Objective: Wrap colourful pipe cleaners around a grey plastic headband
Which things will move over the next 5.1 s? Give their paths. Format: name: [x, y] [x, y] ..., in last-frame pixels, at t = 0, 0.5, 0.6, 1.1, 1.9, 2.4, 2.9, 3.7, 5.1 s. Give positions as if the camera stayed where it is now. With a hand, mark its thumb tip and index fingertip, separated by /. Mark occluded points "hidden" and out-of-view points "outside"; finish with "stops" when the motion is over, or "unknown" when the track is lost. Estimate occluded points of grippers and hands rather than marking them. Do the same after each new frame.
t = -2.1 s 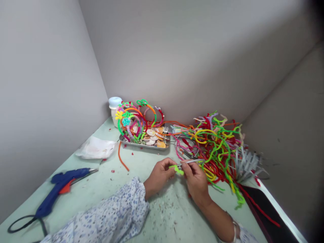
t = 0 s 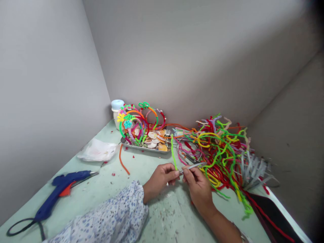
lime green pipe cleaner: [173, 155] [176, 156] [175, 155] [174, 155] [175, 154] [177, 154] [176, 155] [177, 155] [181, 157]

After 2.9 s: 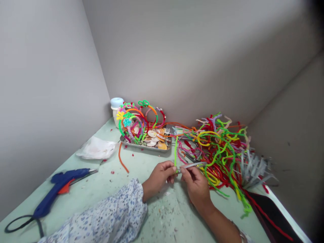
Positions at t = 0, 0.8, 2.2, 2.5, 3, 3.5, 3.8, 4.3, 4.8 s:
lime green pipe cleaner: [176, 153] [176, 153] [181, 155] [183, 155] [183, 154] [186, 155] [189, 158] [192, 162] [193, 162]
left hand: [178, 168]/[176, 174] [179, 169]/[176, 174] [178, 167]/[178, 173] [179, 170]/[176, 167] [179, 172]/[177, 169] [179, 171]/[178, 169] [179, 171]/[179, 170] [179, 172]/[180, 172] [179, 173]/[179, 174]

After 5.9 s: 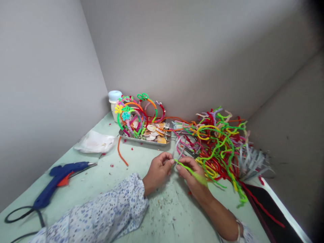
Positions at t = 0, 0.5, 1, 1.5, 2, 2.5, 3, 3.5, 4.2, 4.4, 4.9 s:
grey plastic headband: [177, 148] [179, 150] [180, 152] [181, 152] [182, 153] [181, 151] [188, 159] stops
lime green pipe cleaner: [192, 172] [196, 167] [197, 165] [198, 166] [198, 166] [194, 176] [197, 186] [197, 192] stops
left hand: [176, 161]/[172, 163] [176, 162]/[173, 162] [178, 163]/[176, 162] [177, 164]/[176, 164] [177, 164]/[177, 164] [178, 163]/[177, 163] [184, 170]/[182, 170] [183, 170]/[182, 173] [182, 171]/[182, 172] [184, 172]/[182, 170] [180, 173]/[179, 169]
right hand: [178, 165]/[180, 163] [178, 163]/[177, 165] [180, 162]/[179, 164] [180, 164]/[178, 164] [180, 164]/[179, 165] [182, 163]/[179, 159] [187, 161]/[183, 163] stops

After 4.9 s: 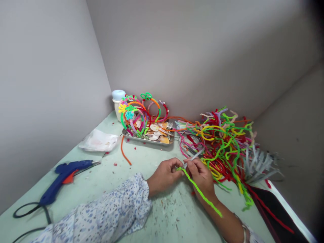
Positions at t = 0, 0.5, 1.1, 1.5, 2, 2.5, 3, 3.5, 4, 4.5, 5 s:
lime green pipe cleaner: [199, 192] [195, 193] [190, 188] [185, 183] [173, 169] [166, 160] [165, 154] [167, 152] [170, 149] [171, 151] [169, 152]
left hand: [183, 174]/[182, 170] [180, 171]/[181, 168] [181, 169]/[180, 167] [181, 168]/[181, 167] [182, 165]/[182, 164] [181, 163]/[184, 163] [181, 162]/[182, 166] [182, 162]/[181, 162] [180, 162]/[179, 165] [182, 162]/[180, 166] [184, 167]/[180, 166]

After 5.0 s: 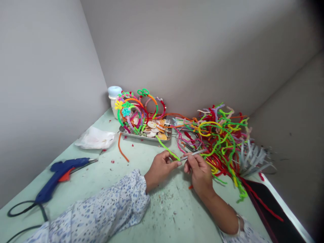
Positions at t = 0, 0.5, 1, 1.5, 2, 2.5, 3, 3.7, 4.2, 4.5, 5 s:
lime green pipe cleaner: [167, 148] [166, 150] [164, 152] [165, 151] [169, 150] [172, 151] [176, 152] [178, 152] [179, 152] [178, 150] [179, 149]
left hand: [182, 163]/[177, 162] [183, 163]/[179, 163] [184, 164]/[181, 164] [182, 162]/[180, 164] [182, 164]/[180, 167] [180, 162]/[177, 170] [180, 163]/[176, 170] [180, 164]/[173, 169] [180, 163]/[175, 170] [181, 159]/[178, 164] [182, 166]/[178, 163]
right hand: [190, 156]/[184, 157] [190, 156]/[185, 158] [187, 158]/[184, 161] [185, 160]/[185, 165] [185, 160]/[185, 168] [184, 161]/[184, 169] [184, 162]/[183, 172] [183, 162]/[181, 169] [183, 162]/[182, 170] [186, 158]/[185, 164] [186, 156]/[187, 164]

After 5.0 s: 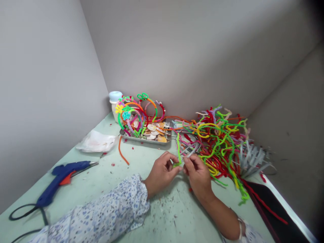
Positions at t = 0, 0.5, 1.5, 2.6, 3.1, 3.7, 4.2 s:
grey plastic headband: [187, 155] [186, 154] [186, 154] [183, 154] [182, 153] [181, 152] [180, 149]
lime green pipe cleaner: [179, 151] [178, 150] [186, 150] [188, 151] [188, 151] [196, 159] [195, 159]
left hand: [182, 168]/[178, 164] [180, 165]/[177, 162] [179, 164]/[179, 163] [178, 166]/[179, 166] [178, 165]/[178, 167] [176, 163]/[176, 164] [176, 160]/[176, 161]
right hand: [185, 158]/[187, 165] [184, 159]/[185, 167] [183, 159]/[185, 168] [182, 161]/[183, 169] [182, 162]/[182, 169] [181, 161]/[180, 160] [181, 162]/[179, 160]

